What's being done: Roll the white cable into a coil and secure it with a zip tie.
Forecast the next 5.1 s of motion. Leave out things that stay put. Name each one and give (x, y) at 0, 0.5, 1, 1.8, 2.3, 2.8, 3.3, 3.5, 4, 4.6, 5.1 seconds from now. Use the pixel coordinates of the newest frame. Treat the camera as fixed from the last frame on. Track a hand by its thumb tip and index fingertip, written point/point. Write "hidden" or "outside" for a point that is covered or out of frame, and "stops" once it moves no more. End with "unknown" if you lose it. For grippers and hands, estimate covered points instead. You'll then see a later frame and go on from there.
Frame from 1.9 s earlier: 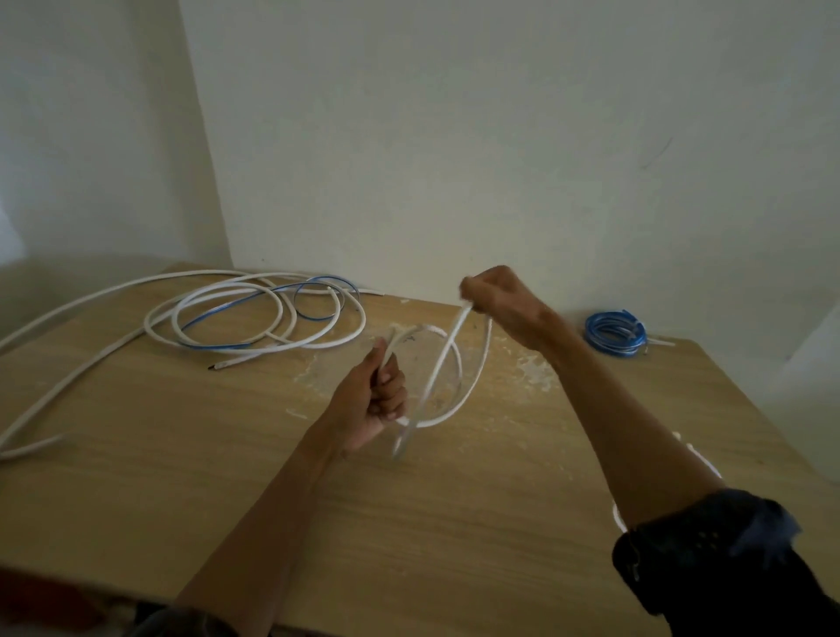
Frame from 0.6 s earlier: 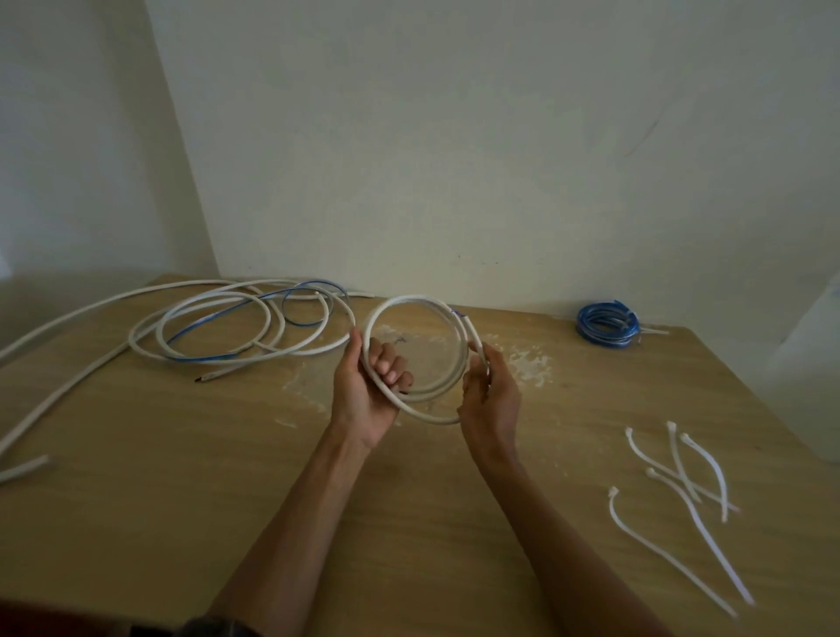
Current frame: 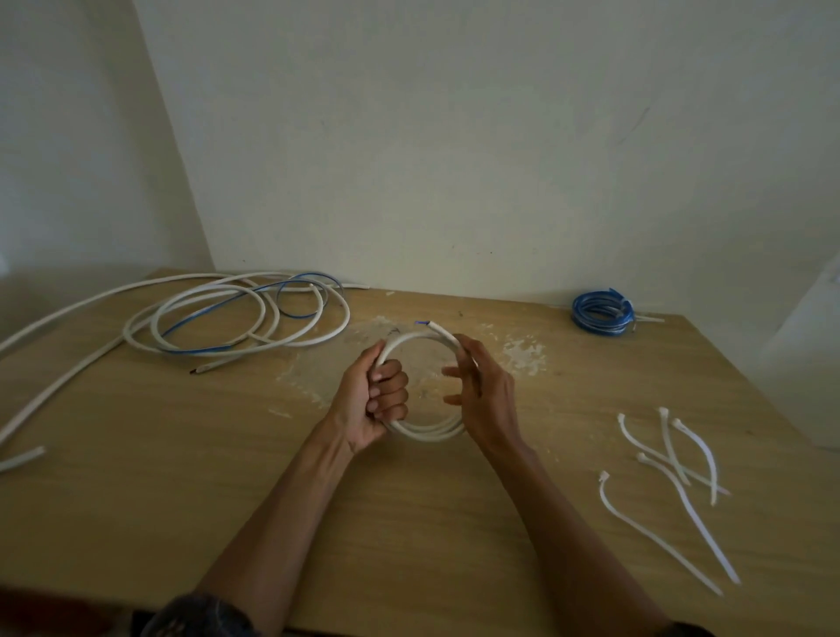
short white cable: (425, 384) (412, 364) (396, 364) (423, 409) (423, 401) (434, 409) (447, 421) (463, 424) (485, 426) (459, 409) (443, 391)
white zip tie: (655, 539) (655, 539) (655, 539) (655, 539) (655, 539) (655, 539) (655, 539) (655, 539) (657, 539) (490, 405) (465, 395)
left hand: (386, 343)/(375, 380) (353, 335)/(363, 362) (340, 336)/(353, 339) (413, 333)/(398, 385) (394, 346)/(394, 364) (403, 356)/(419, 374) (431, 354)/(443, 385) (446, 354)/(453, 396) (455, 366)/(464, 400) (413, 366)/(427, 390) (397, 360)/(415, 384)
right hand: (463, 352)/(452, 335) (502, 346)/(487, 339) (483, 340)/(472, 331) (432, 360)/(422, 345) (444, 359)/(443, 345) (455, 358)/(440, 349) (461, 355)/(459, 361) (475, 360)/(477, 374) (581, 485)/(621, 476) (483, 377)/(476, 370) (457, 438)/(442, 431)

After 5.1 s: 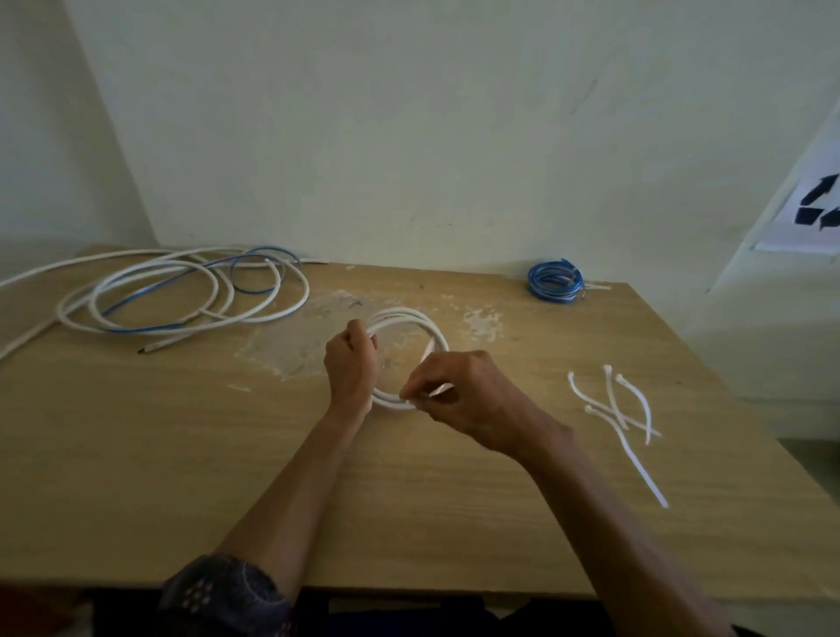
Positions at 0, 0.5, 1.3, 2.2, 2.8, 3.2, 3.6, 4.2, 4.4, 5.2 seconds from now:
short white cable: (406, 357) (427, 374) (438, 388) (444, 391) (447, 390) (433, 388) (447, 393) (446, 401) (455, 407) (429, 388)
white zip tie: (425, 355) (391, 326) (428, 318) (449, 331) (450, 334) (431, 336) (448, 319) (458, 335) (467, 333) (408, 313)
left hand: (359, 329)/(378, 352) (391, 335)/(401, 359) (425, 323)/(434, 339) (445, 326)/(451, 325) (436, 325)/(447, 329) (417, 324)/(417, 328) (436, 328)/(435, 335) (440, 330)/(437, 360) (448, 337)/(442, 369) (404, 338)/(413, 364)
right hand: (419, 398)/(404, 392) (423, 379)/(407, 375) (449, 344)/(459, 316) (452, 324)/(454, 307) (457, 318)/(454, 312) (445, 349)/(439, 345) (460, 288)/(454, 286) (482, 311)/(476, 305) (480, 298)/(474, 290) (447, 340)/(443, 332)

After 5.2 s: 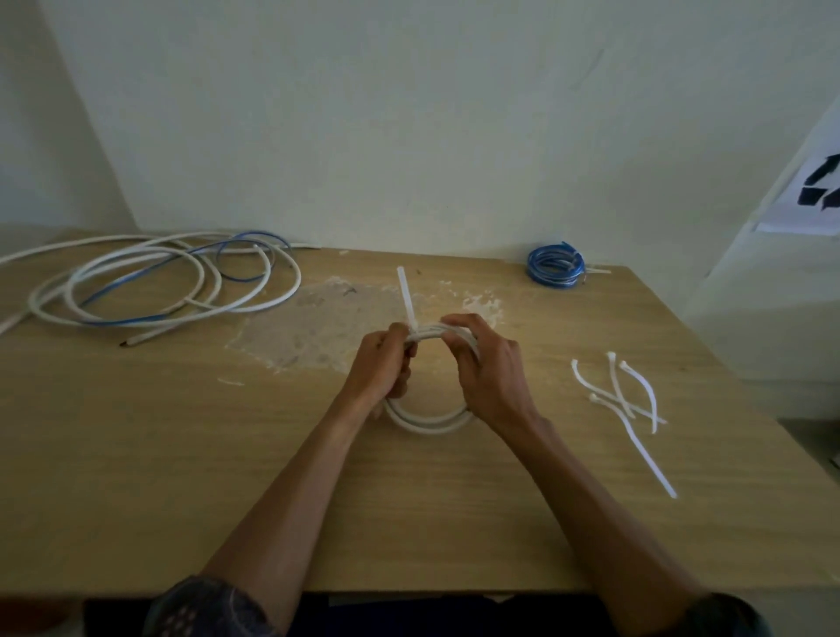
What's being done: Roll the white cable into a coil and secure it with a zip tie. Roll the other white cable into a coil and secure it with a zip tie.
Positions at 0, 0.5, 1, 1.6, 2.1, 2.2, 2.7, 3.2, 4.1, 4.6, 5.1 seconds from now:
short white cable: (430, 380) (456, 358) (459, 323) (488, 294) (500, 279) (494, 277) (491, 262) (490, 264) (485, 270) stops
white zip tie: (408, 302) (456, 284) (448, 261) (440, 272) (448, 264) (443, 265) (440, 261) stops
longer white cable: (180, 284) (180, 284) (180, 284) (180, 284) (180, 284) (180, 284) (180, 284) (180, 284) (194, 288) (251, 310) (317, 308)
left hand: (403, 327)/(413, 355) (411, 309)/(438, 340) (414, 285)/(429, 312) (468, 296)/(466, 303) (468, 260)/(469, 284) (470, 268)/(464, 284) (464, 264)/(466, 270) (442, 288)/(428, 288) (235, 318)/(245, 309) (349, 349)/(348, 321) (299, 315)/(252, 267)
right hand: (449, 330)/(445, 321) (489, 313)/(482, 311) (484, 323)/(487, 319) (513, 290)/(502, 284) (530, 273)/(518, 264) (529, 269)/(517, 257) (517, 250)/(520, 243) (489, 289)/(477, 277) (360, 349)/(362, 336) (392, 310)/(380, 318) (481, 304)/(471, 311)

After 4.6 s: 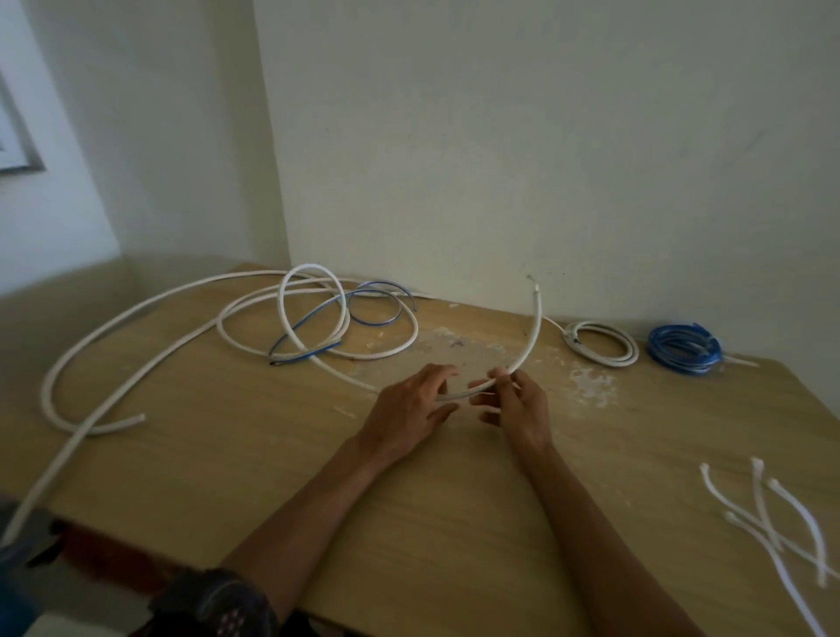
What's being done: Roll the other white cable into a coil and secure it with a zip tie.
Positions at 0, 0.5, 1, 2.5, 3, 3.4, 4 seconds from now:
longer white cable: (367, 348) (422, 355) (392, 371) (450, 350) (475, 359) (448, 367) (407, 403)
thin loose blue cable: (341, 313) (341, 313) (341, 313) (344, 302) (353, 320) (354, 316) (416, 277)
left hand: (455, 404)/(457, 376) (416, 364)/(385, 316) (369, 259)/(384, 277) (258, 296)/(262, 296) (360, 328)/(360, 328) (351, 323)/(360, 321) (406, 320)/(420, 339)
right hand: (501, 372)/(488, 378) (594, 380)/(581, 385) (529, 380)/(531, 373) (548, 370)/(527, 375) (581, 372)/(552, 376) (542, 371)/(534, 384) (416, 288)/(413, 337)

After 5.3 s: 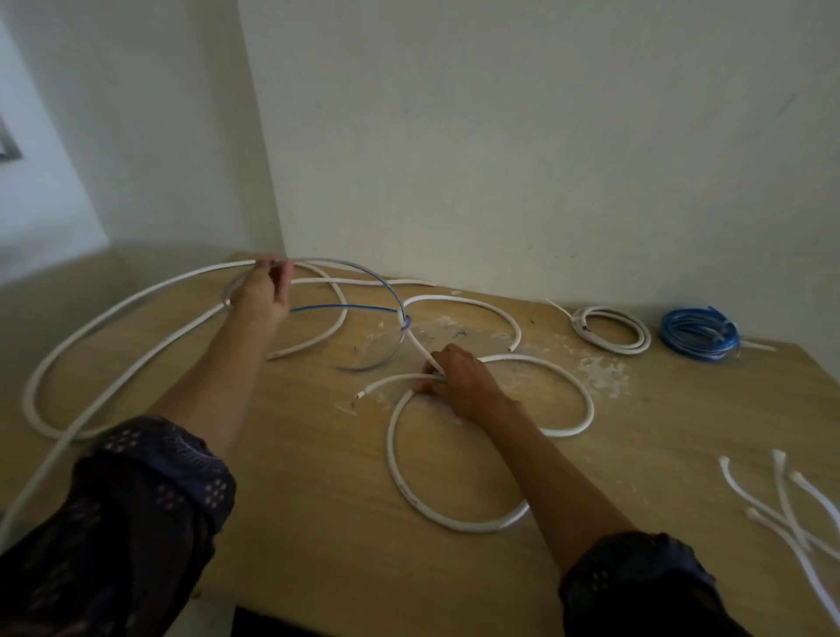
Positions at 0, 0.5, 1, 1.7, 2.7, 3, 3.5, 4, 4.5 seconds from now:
longer white cable: (472, 407) (522, 401) (500, 406) (487, 385) (527, 378) (522, 393) (513, 395) (516, 396) (506, 363)
thin loose blue cable: (341, 306) (314, 292) (310, 304) stops
left hand: (273, 255)/(278, 260) (228, 319)/(268, 332) (427, 327)/(418, 357) (339, 296)/(332, 342) (512, 426)/(498, 417) (439, 300)/(441, 360) (337, 280)/(355, 308) (499, 337)/(535, 355) (407, 299)/(397, 301)
right hand: (415, 387)/(426, 377) (471, 353)/(496, 354) (444, 362)/(459, 355) (511, 353)/(513, 362) (599, 356)/(599, 349) (596, 355)/(562, 347) (616, 374)/(582, 373) (535, 351)/(517, 331) (488, 422)/(479, 418)

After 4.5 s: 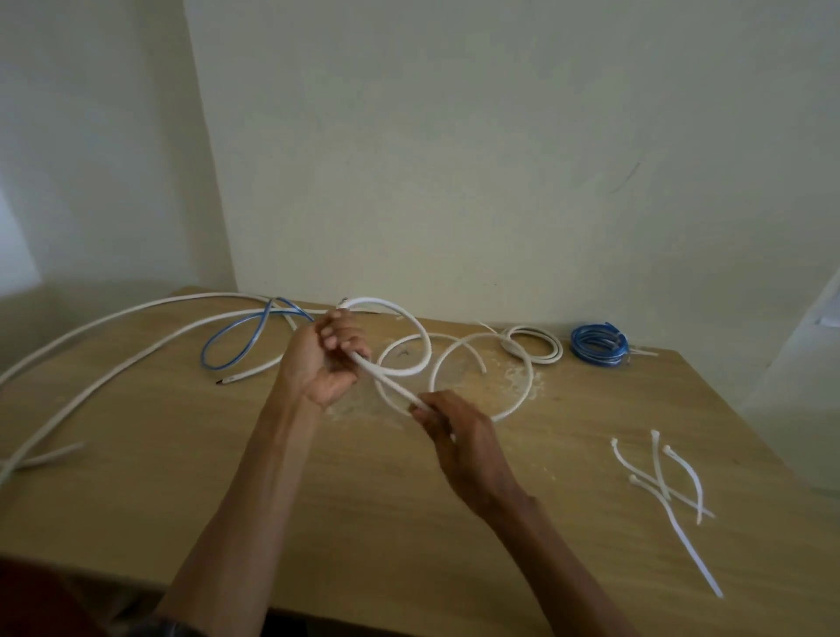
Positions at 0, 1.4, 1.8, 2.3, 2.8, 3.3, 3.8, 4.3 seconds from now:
longer white cable: (429, 364) (428, 386) (435, 385) (404, 360) (438, 382) (443, 401) (433, 360) (448, 382)
left hand: (348, 316)/(339, 317) (336, 365)/(324, 382) (340, 359)/(332, 379) (371, 327)/(374, 346) (326, 362)/(324, 370) (333, 357)/(332, 369) (301, 345)/(305, 355) (316, 321)/(315, 332)
right hand: (415, 412)/(410, 411) (504, 405)/(504, 366) (496, 302)/(489, 337) (458, 303)/(463, 325) (530, 357)/(556, 392) (391, 424)/(431, 424) (523, 329)/(507, 378) (499, 459)/(521, 461)

